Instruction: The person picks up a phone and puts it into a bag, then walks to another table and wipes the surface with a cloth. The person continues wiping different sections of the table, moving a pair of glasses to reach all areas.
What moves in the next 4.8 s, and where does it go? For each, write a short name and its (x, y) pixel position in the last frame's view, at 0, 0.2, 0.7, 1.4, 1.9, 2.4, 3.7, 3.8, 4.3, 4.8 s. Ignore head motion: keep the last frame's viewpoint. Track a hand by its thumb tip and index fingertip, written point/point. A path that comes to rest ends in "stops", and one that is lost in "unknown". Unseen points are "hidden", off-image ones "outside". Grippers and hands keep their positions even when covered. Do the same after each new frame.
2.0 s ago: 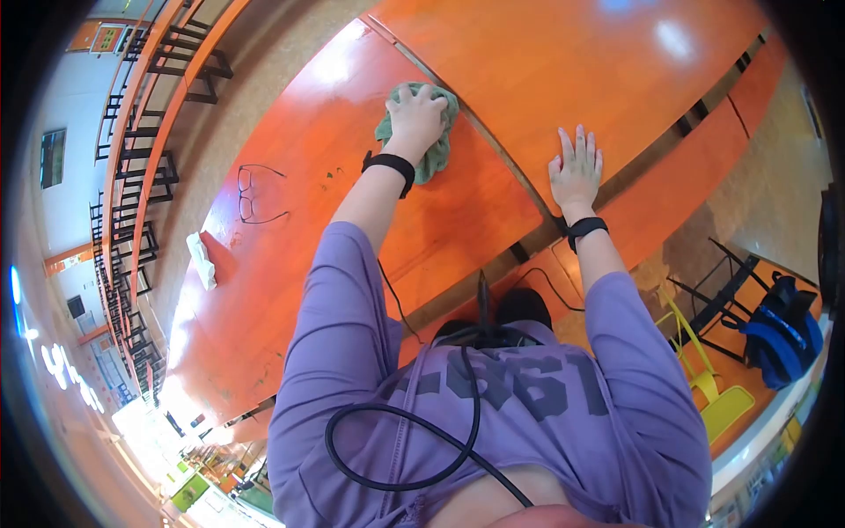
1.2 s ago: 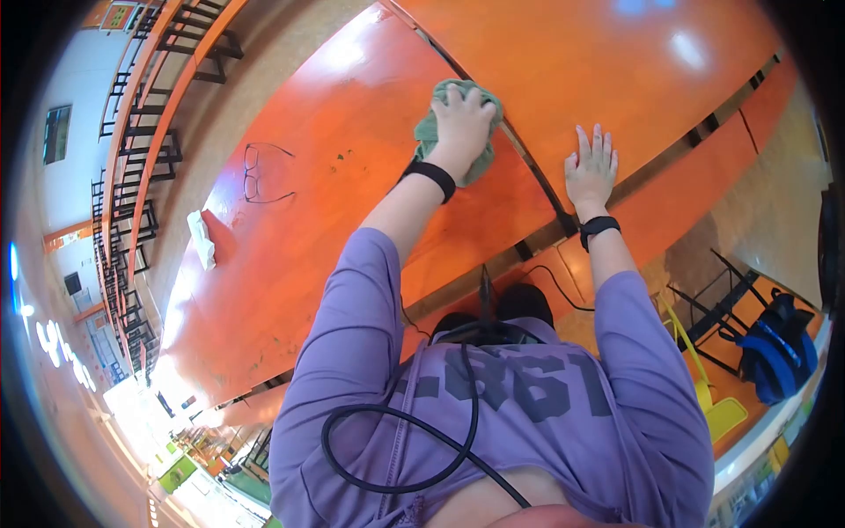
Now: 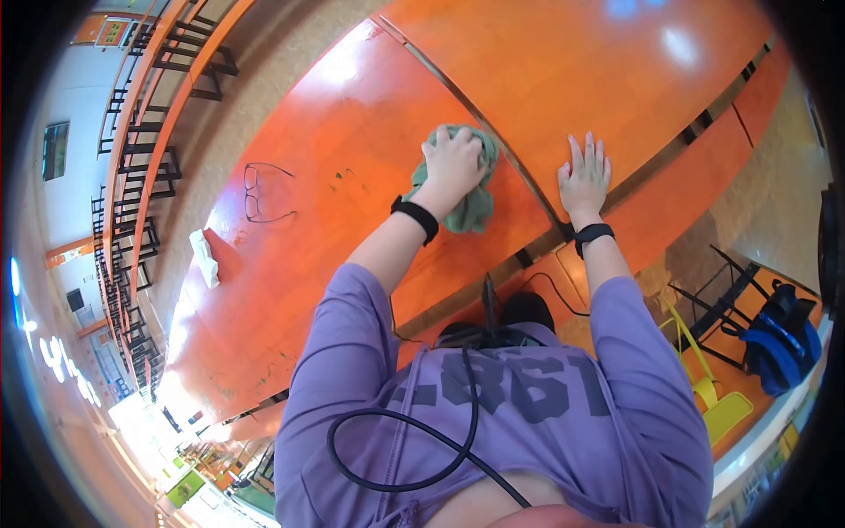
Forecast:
green cleaning cloth: (458, 178) (456, 163) (461, 194) (462, 164) (455, 240) (449, 190) (384, 287) (374, 282) (337, 205) (359, 224)
left hand: (482, 164)/(473, 149) (478, 149)/(466, 137) (487, 197)/(485, 182) (488, 160)/(481, 146) (475, 259)/(479, 243) (471, 178)/(464, 162) (403, 289)/(393, 268) (389, 274)/(378, 254) (335, 190)/(314, 179) (379, 220)/(370, 202)

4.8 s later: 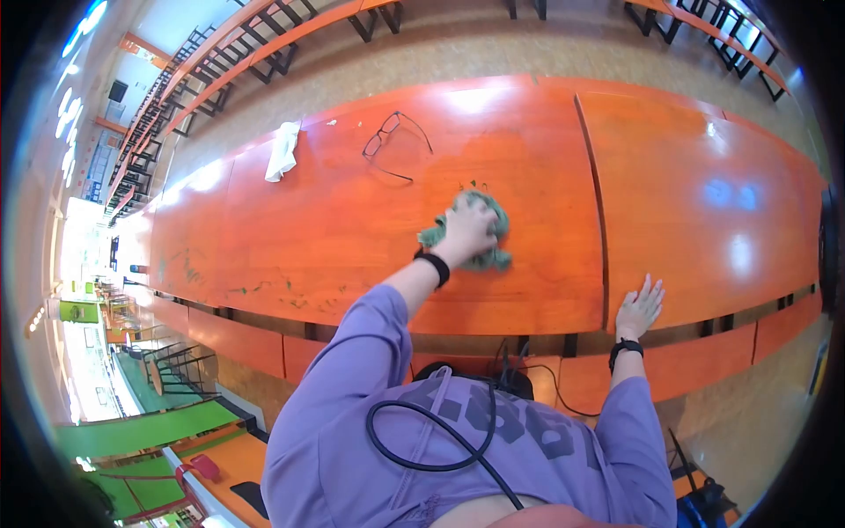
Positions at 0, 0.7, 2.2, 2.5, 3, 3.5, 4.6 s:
green cleaning cloth: (471, 231) (489, 207) (485, 228) (479, 257) (487, 210) (470, 310) (474, 291)
left hand: (490, 240)/(492, 222) (503, 191)/(496, 174) (498, 228)/(492, 209) (491, 254)/(489, 233) (496, 192)/(485, 176) (485, 328)/(495, 311) (497, 296)/(502, 280)

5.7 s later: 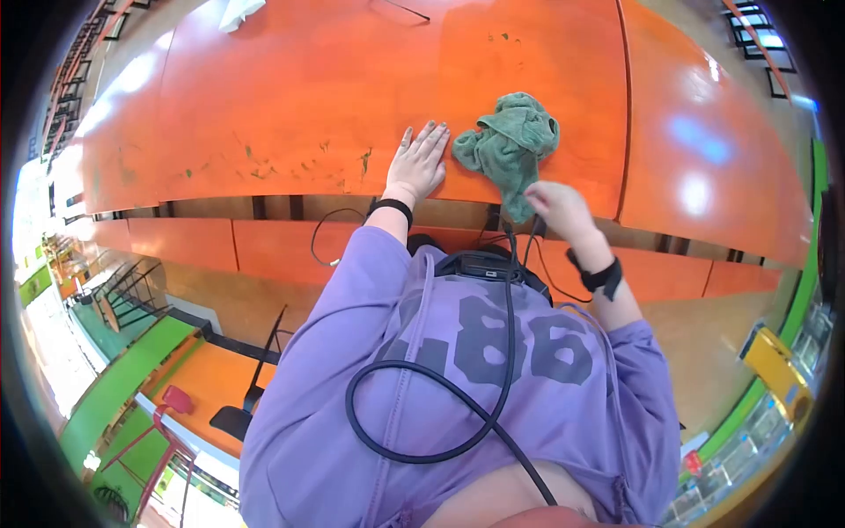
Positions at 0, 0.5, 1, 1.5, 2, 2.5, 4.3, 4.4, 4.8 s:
green cleaning cloth: (510, 145) (511, 139) (518, 96) stops
right hand: (533, 200)/(532, 194) (512, 187)/(521, 179) (528, 134)/(534, 125) (525, 180)/(535, 158) (527, 174)/(535, 155) (534, 163)/(542, 144) (529, 182)/(536, 153) (528, 181)/(536, 152) (526, 175)/(537, 153)

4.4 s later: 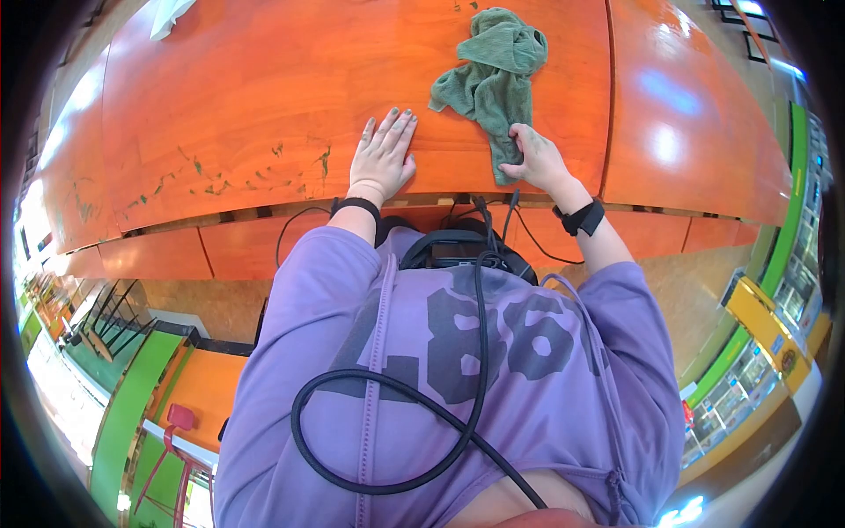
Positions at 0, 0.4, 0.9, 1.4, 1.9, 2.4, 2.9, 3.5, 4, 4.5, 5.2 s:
green cleaning cloth: (494, 79) (494, 78) (494, 78) (495, 78) (515, 85) (503, 77) (501, 90) stops
right hand: (504, 166)/(512, 134) (503, 159)/(513, 134) (502, 155)/(514, 133) (504, 154)/(514, 133) (561, 162)/(567, 149) (502, 144)/(513, 138) (490, 185)/(501, 182) (481, 179)/(491, 173) (458, 156)/(468, 150) (486, 190)/(494, 182) (531, 175)/(534, 174)

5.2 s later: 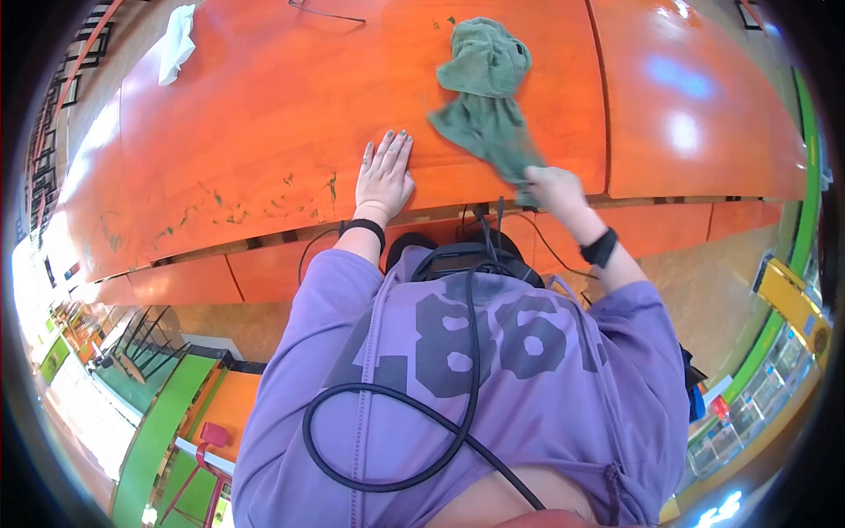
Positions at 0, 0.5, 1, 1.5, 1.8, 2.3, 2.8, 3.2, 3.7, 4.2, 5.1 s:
green cleaning cloth: (486, 98) (510, 86) (501, 72) (491, 39) (502, 64) (491, 51) (493, 82) (480, 44) (548, 45) (528, 29) (506, 30)
right hand: (531, 180)/(533, 178) (572, 122)/(579, 113) (476, 85)/(496, 41) (451, 3)/outside (444, 64)/(447, 45) (446, 5)/outside (425, 111)/(416, 97) outside (627, 12)/(639, 14) outside (473, 51)/(483, 38)

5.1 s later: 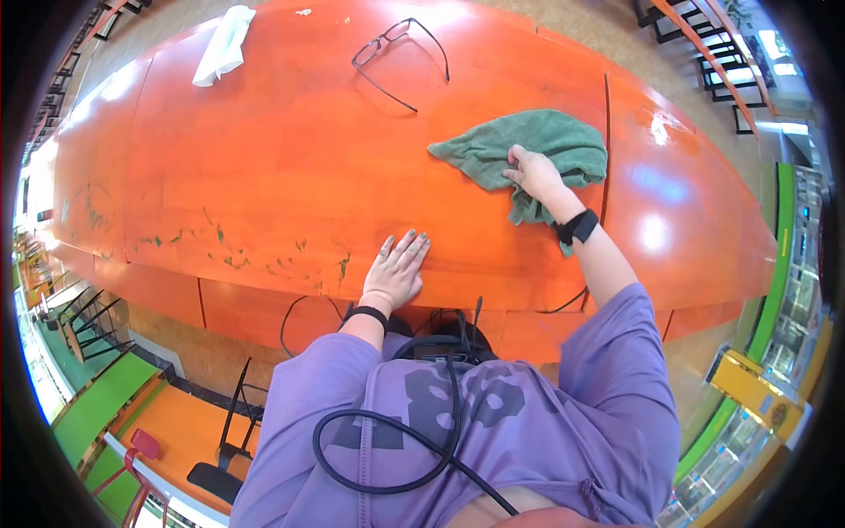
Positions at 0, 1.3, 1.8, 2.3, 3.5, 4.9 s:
green cleaning cloth: (539, 158) (540, 138) (538, 136) (539, 135) (533, 139) (544, 139)
right hand: (504, 171)/(516, 160) (496, 113)/(510, 110) (496, 131)/(507, 123) (508, 114)/(514, 111) (497, 136)/(497, 133) (500, 126)/(503, 128)

